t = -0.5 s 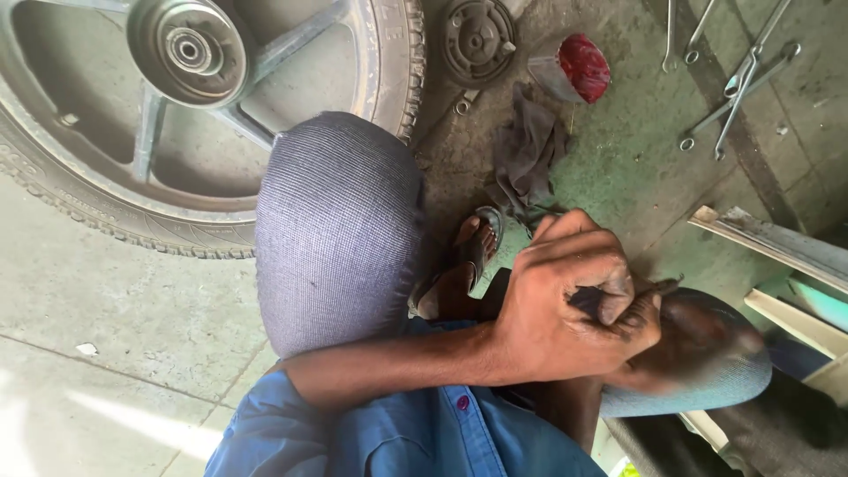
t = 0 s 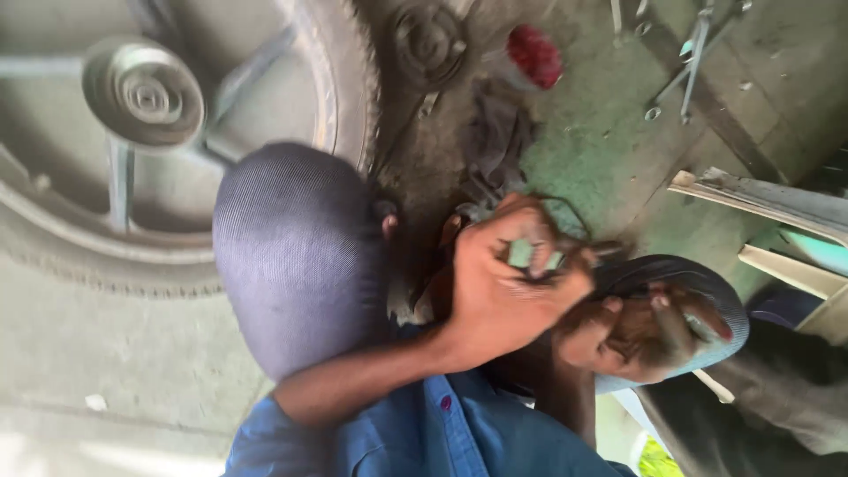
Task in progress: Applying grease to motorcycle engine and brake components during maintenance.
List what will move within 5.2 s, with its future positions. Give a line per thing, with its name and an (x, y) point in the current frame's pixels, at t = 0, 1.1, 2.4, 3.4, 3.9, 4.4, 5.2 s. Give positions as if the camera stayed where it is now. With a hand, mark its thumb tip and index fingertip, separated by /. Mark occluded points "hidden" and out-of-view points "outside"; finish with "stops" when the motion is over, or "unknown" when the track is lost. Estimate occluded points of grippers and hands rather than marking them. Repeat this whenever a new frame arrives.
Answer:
small dark metal brake cam pin: (603, 249) (642, 233) (540, 175) (541, 171) (541, 172) (539, 171) (530, 180)
left hand: (587, 260)/(541, 272) (596, 226)/(537, 263) (550, 182)/(536, 167) (553, 182)/(543, 164) (552, 183)/(542, 165) (551, 183)/(542, 165) (541, 187)/(531, 178)

